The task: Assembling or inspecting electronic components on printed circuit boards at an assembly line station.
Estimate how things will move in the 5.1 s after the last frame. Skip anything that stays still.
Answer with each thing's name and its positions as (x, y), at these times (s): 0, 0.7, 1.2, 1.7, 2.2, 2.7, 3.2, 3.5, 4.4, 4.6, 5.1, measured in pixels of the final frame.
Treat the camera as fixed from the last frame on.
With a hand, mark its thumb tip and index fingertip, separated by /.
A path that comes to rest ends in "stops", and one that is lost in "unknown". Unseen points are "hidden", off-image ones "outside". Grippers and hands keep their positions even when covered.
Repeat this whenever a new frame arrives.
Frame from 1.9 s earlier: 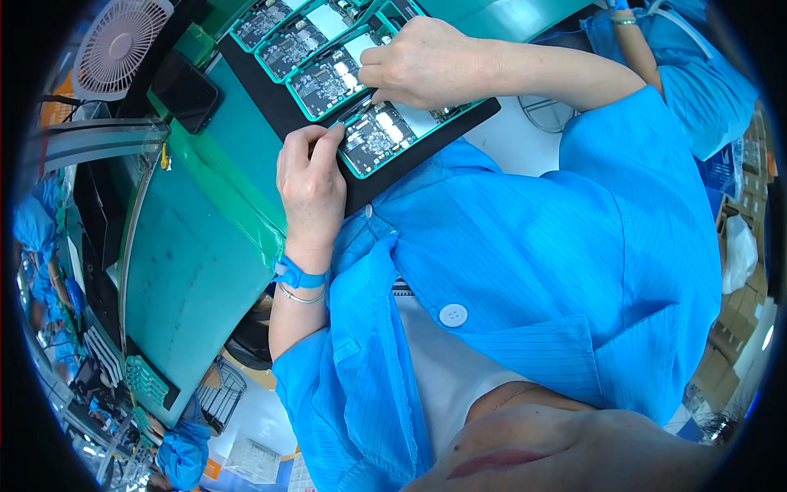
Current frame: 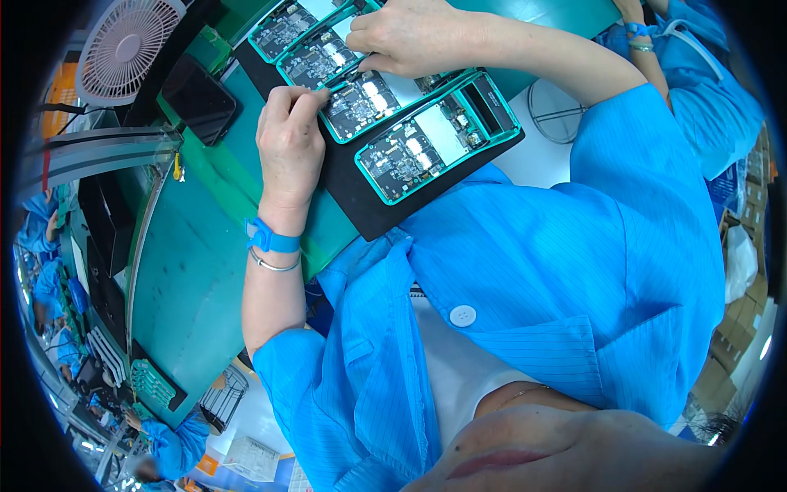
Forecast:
metal tweezers: (350, 69) (352, 68) (342, 67) (309, 41) (308, 43) (308, 42) (302, 37) (274, 10) stops
teal plastic pry stick: (321, 90) (322, 88) (313, 84) (286, 58) (287, 60) (287, 60) (272, 58) (248, 33) hidden hidden hidden
left hand: (316, 107)/(325, 97) (316, 107)/(326, 97) (297, 90)/(305, 82) (284, 66)/(285, 61) (283, 70)/(285, 64) (285, 70)/(287, 64) (262, 61)/(266, 52) (242, 38)/(243, 34) (255, 42)/(259, 37) stops
right hand: (371, 61)/(380, 45) (372, 62)/(380, 46) (364, 50)/(371, 33) (329, 21)/(340, 6) (328, 27)/(336, 12) (329, 24)/(337, 12) (320, 19)/(327, 8) outside (293, 3)/outside stops

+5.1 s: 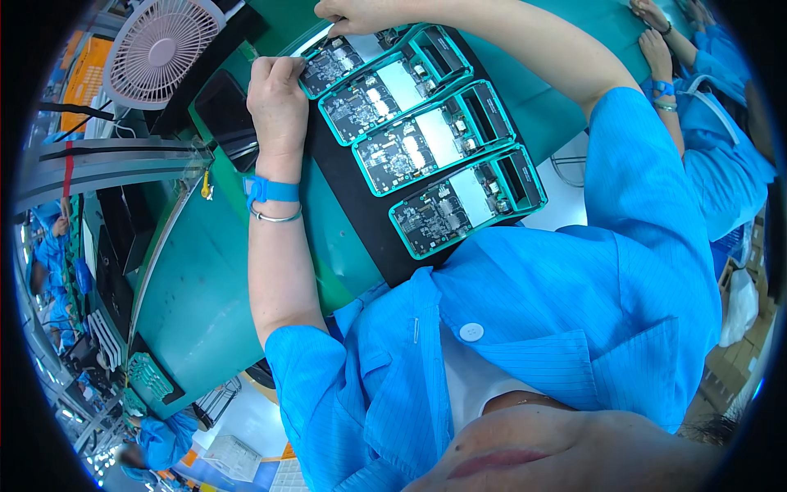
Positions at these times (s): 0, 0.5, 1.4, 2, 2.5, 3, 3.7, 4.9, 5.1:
black tray of four teal devices: (413, 143) (413, 143) (413, 143) (410, 137) (493, 19) (463, 51) (351, 203) stops
black tray of four teal devices: (154, 375) (154, 375) (154, 375) (154, 375) (154, 375) (153, 366) (157, 364) (234, 352) (237, 351)
metal tweezers: (320, 39) (319, 38) (330, 21) (475, 25) hidden hidden hidden hidden hidden
teal plastic pry stick: hidden hidden hidden (333, 209) hidden hidden hidden (265, 361) (266, 336)
left hand: (297, 68)/(300, 63) (297, 67)/(301, 61) (307, 64)/(309, 60) (365, 226)/(345, 202) (173, 318)/(169, 319) (176, 380)/(175, 382) (181, 368)/(183, 368) (273, 361)/(245, 336) (272, 342)/(253, 316)
right hand: (340, 28)/(345, 15) (341, 26)/(348, 14) (352, 11)/outside (467, 50)/(466, 45) outside unknown

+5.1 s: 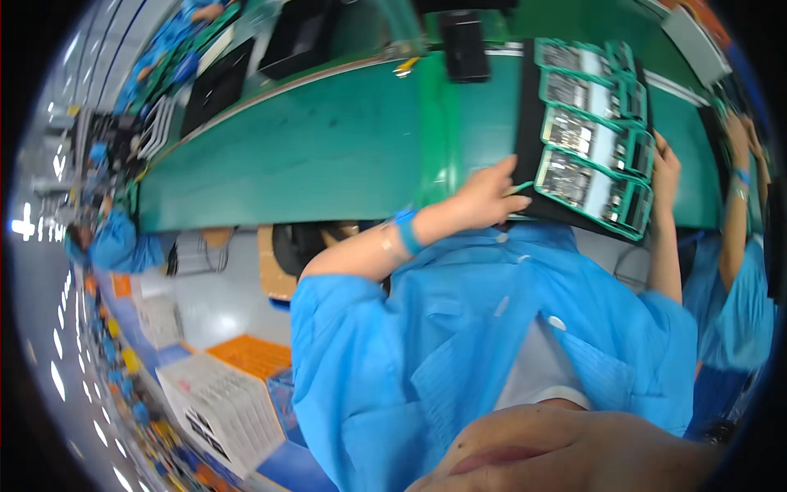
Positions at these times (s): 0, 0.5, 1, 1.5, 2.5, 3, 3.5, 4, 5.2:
black tray of four teal devices: (584, 135) (605, 130) (611, 126) (592, 124) stops
metal tweezers: hidden hidden hidden hidden hidden hidden hidden (576, 101) (564, 21)
teal plastic pry stick: (519, 188) (205, 107) (203, 93) (209, 91) (206, 93) (235, 83) (308, 66) (542, 100) (516, 72)
bunch of black flex cables: hidden hidden hidden hidden hidden (190, 99) (363, 69) (574, 120) (557, 98)
left hand: (535, 197)/(522, 152) (211, 105)/(208, 106) (208, 94)/(199, 90) (208, 91)/(205, 85) (210, 92)/(205, 91) (191, 97)/(190, 99) (346, 68)/(348, 75) (562, 121)/(555, 121) (550, 90)/(547, 101)
right hand: (658, 134)/(654, 118) (671, 151)/(674, 142) (686, 168)/(685, 160) (686, 185)/(686, 175) (683, 176)/(683, 166) (675, 159)/(674, 149) (668, 87)/(662, 67) (586, 115)/(585, 113) (571, 31)/(578, 30)

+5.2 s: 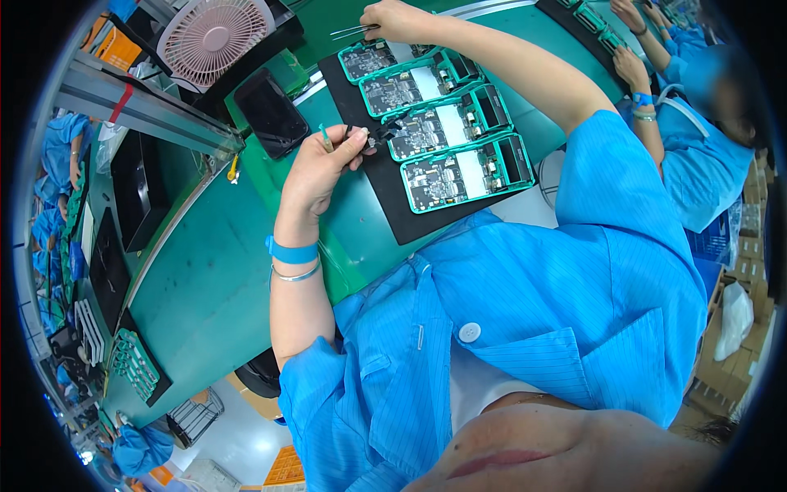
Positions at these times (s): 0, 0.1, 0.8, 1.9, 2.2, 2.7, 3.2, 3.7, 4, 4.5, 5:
metal tweezers: (355, 31) (355, 32) (328, 115) (384, 48) (390, 57) (390, 65) (363, 89) (410, 92) (409, 92) (401, 104) (456, 87)
teal plastic pry stick: (326, 137) (325, 137) (332, 135) (352, 141) (342, 138) (332, 134) (319, 131) (350, 140) (350, 140) (376, 147) (410, 167)
bunch of black flex cables: (378, 134) (377, 135) (380, 140) (404, 157) (395, 156) (393, 148) (377, 136) (390, 153) (390, 153) (412, 149) (434, 152)
left hand: (367, 132)/(371, 143) (368, 132)/(373, 141) (376, 142)/(374, 139) (393, 158)/(392, 153) (385, 148)/(384, 147) (377, 138)/(376, 141) (361, 122)/(362, 131) (378, 148)/(376, 148) (374, 151)/(374, 149) (398, 148)/(397, 142) (420, 157)/(424, 155)
right hand: (367, 37)/(374, 30) (368, 38)/(373, 31) (347, 131)/(343, 118) (400, 54)/(393, 47) (402, 61)/(390, 50) (410, 64)/(403, 56) (369, 118)/(374, 105) (425, 102)/(421, 88) (421, 100)/(422, 88) (414, 107)/(416, 94) (462, 102)/(470, 86)

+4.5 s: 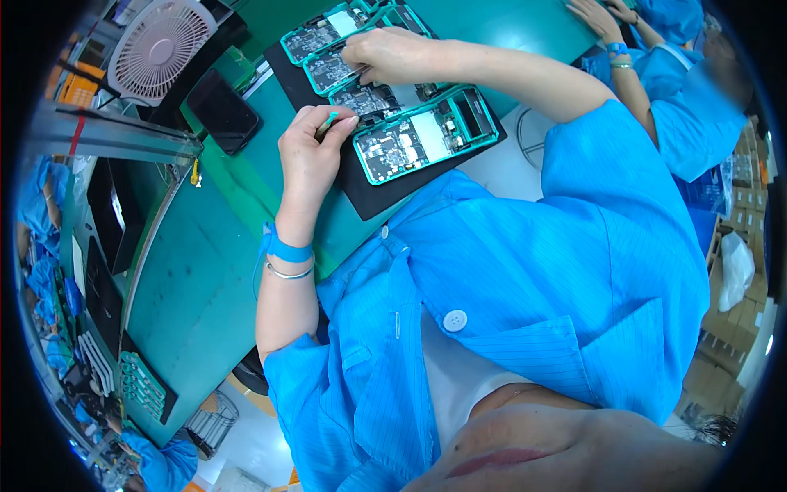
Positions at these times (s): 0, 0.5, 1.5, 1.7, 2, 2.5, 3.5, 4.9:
metal tweezers: (350, 77) (399, 49) (420, 96) (399, 114) (382, 122) (390, 121) (387, 124) (363, 78)
teal plastic pry stick: (327, 124) (364, 138) (363, 137) (347, 119) (358, 127) (362, 134) (361, 135) (335, 90)
bunch of black flex cables: (365, 121) (388, 120) hidden hidden hidden hidden hidden hidden
left hand: (350, 121)/(348, 116) (375, 127)/(378, 124) (369, 140)/(371, 110) (342, 135)/(347, 98) (354, 138)/(360, 118) (354, 152)/(365, 137) (354, 155)/(367, 138) (334, 102)/(340, 95)
right hand: (365, 78)/(365, 65) (407, 63)/(415, 46) (441, 91)/(448, 80) (425, 110)/(418, 96) (416, 119)/(407, 108) (416, 109)/(407, 99) (414, 112)/(399, 99) (382, 68)/(382, 56)

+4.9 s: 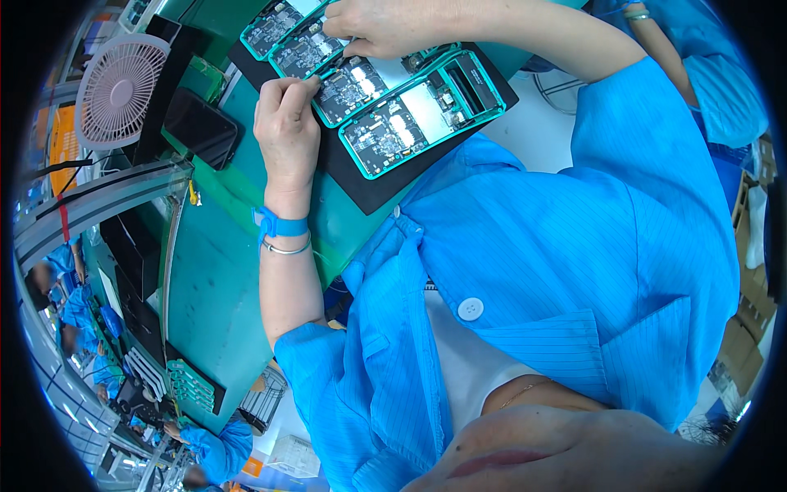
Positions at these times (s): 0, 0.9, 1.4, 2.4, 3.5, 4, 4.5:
metal tweezers: (336, 60) (336, 60) (304, 24) (297, 31) (295, 37) (265, 8) (265, 13)
teal plastic pry stick: (309, 79) (310, 77) (269, 51) (278, 46) (276, 51) (244, 31) (253, 29)
left hand: (312, 92)/(315, 84) (311, 93)/(317, 84) (268, 61)/(270, 55) (277, 58)/(279, 50) (277, 61)/(279, 57) (239, 37)/(239, 32) (247, 38)/(249, 32)
right hand: (354, 44)/(353, 30) (357, 45)/(356, 31) (334, 14)/(338, 2) (309, 12)/(312, 2) (324, 14)/(330, 1) outside outside

